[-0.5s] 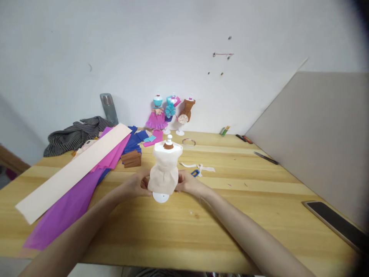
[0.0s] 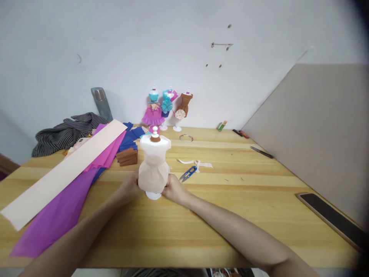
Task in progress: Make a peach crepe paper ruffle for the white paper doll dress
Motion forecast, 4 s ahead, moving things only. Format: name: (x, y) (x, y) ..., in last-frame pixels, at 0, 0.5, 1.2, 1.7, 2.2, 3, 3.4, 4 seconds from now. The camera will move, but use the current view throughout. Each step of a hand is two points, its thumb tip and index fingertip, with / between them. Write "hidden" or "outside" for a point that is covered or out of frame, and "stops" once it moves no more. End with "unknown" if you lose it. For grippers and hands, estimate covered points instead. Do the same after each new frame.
miniature mannequin in white paper dress: (154, 165) (155, 153) (145, 139) (151, 144) (159, 153) (161, 147) (163, 145) (151, 147)
blue thread snips: (189, 174) (189, 174) (189, 174) (189, 174) (189, 174) (189, 174) (185, 174) (196, 163)
white tape roll: hidden hidden (158, 170) (170, 146) (174, 142) (170, 146) stops
white paper scraps: (197, 163) (197, 163) (197, 163) (197, 163) (197, 163) (197, 163) (197, 163) (193, 155)
right hand: (152, 190)/(154, 192) (154, 183)/(160, 186) (162, 182)/(158, 179) (170, 154)/(171, 154) (172, 152)/(170, 152) (172, 168)/(171, 172) (194, 171)/(183, 167) (200, 169)/(199, 170)

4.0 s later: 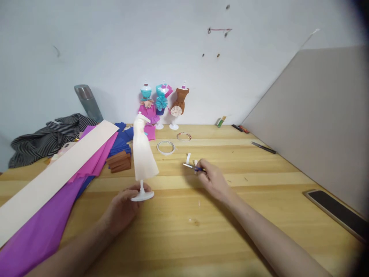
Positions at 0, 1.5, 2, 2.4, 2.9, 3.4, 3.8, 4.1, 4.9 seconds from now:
miniature mannequin in white paper dress: (143, 152) (142, 154) (152, 155) (149, 162) (129, 158) (137, 152) (130, 150) (132, 153) (136, 155)
blue thread snips: (195, 168) hidden hidden hidden (166, 172) (186, 161) (186, 160) (185, 164) (144, 235)
white paper scraps: (191, 160) hidden hidden hidden (166, 195) (171, 171) (178, 161) stops
left hand: (141, 192)/(148, 191) (145, 190)/(148, 191) (151, 200)/(154, 198) (146, 203)/(150, 208) (116, 203)/(116, 215) (131, 191)/(132, 201) (127, 183)/(127, 194) (127, 188)/(128, 200) (140, 189)/(147, 197)

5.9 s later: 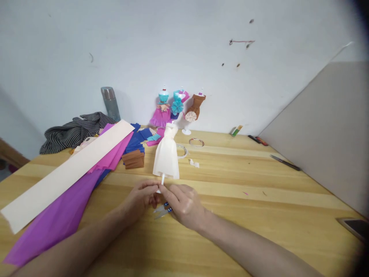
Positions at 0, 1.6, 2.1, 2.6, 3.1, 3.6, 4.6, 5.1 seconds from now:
miniature mannequin in white paper dress: (167, 155) (169, 162) (187, 172) (176, 153) (172, 148) (169, 144) (172, 142) (166, 140)
blue thread snips: (165, 209) (224, 185) (288, 154) (224, 108) (213, 106) (204, 105) hidden hidden
left hand: (160, 188)/(164, 190) (154, 191)/(152, 197) (148, 187)/(155, 181) (151, 184)/(153, 170) (147, 181)/(148, 190) (145, 177)/(143, 189) (152, 163)/(149, 166) (151, 166)/(149, 168)
right hand: (168, 195)/(160, 188) (203, 175)/(201, 174) (241, 146)/(240, 151) (204, 115)/(202, 117) unknown

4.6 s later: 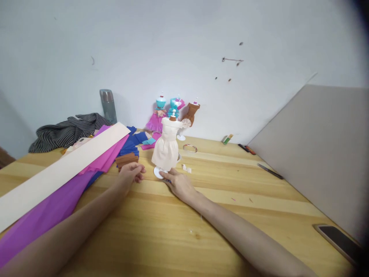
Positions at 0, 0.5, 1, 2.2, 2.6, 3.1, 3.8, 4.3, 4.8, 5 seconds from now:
miniature mannequin in white paper dress: (167, 147) (161, 145) (167, 148) (185, 163) (170, 148) (181, 146) (178, 154) (178, 148) (175, 150) (174, 149)
blue thread snips: hidden hidden (166, 183) (178, 185) (179, 180) (183, 174) (179, 180) (193, 165) (199, 164) (191, 162)
left hand: (146, 167)/(143, 169) (145, 169)/(143, 171) (146, 173)/(145, 171) (158, 184)/(155, 178) (155, 179)/(150, 174) (168, 175)/(163, 171) (167, 179)/(167, 178) (166, 178)/(165, 172) (164, 175)/(162, 172) (163, 174)/(163, 171)
right hand: (165, 181)/(160, 173) (160, 178)/(154, 171) (163, 183)/(156, 177) (164, 183)/(165, 184) (166, 182)/(168, 184) (173, 175)/(178, 179) (174, 180)/(169, 182) (184, 171)/(183, 172) (191, 169)/(189, 167) (184, 167)/(187, 163)

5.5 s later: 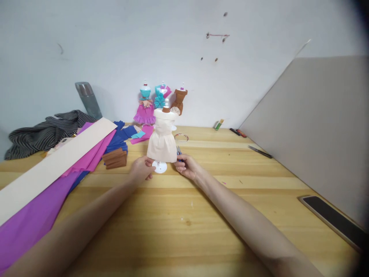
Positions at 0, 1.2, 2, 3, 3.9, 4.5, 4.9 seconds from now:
miniature mannequin in white paper dress: (163, 139) hidden (170, 135) (157, 136) (153, 139) stops
blue thread snips: (179, 155) (211, 106) (202, 78) (178, 80) (156, 87) (162, 91) (164, 92)
right hand: (174, 157)/(177, 155) (193, 113)/(192, 113) (185, 88)/(193, 97) (168, 92)/(172, 101) (149, 96)/(158, 100) (155, 100)/(164, 104) (156, 99)/(164, 103)

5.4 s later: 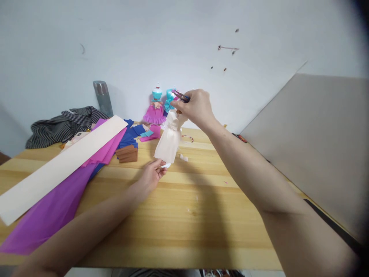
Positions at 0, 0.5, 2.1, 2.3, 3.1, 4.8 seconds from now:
miniature mannequin in white paper dress: (170, 140) (170, 140) (171, 140) (170, 145) (168, 141) (161, 140)
blue thread snips: (182, 96) (181, 96) (181, 97) (183, 99) (181, 98) (168, 169)
long peach crepe paper strip: (66, 165) (66, 165) (66, 165) (66, 165) (66, 165) (28, 179)
left hand: (161, 159)/(162, 160) (166, 160)/(165, 159) (174, 166)/(172, 165) (173, 171)/(173, 170) (169, 193)/(165, 202) (107, 143)/(103, 138)
right hand: (173, 103)/(181, 106) (172, 102)/(182, 107) (175, 102)/(181, 107) (174, 103)/(180, 109) (173, 105)/(175, 111) (162, 167)/(158, 170)

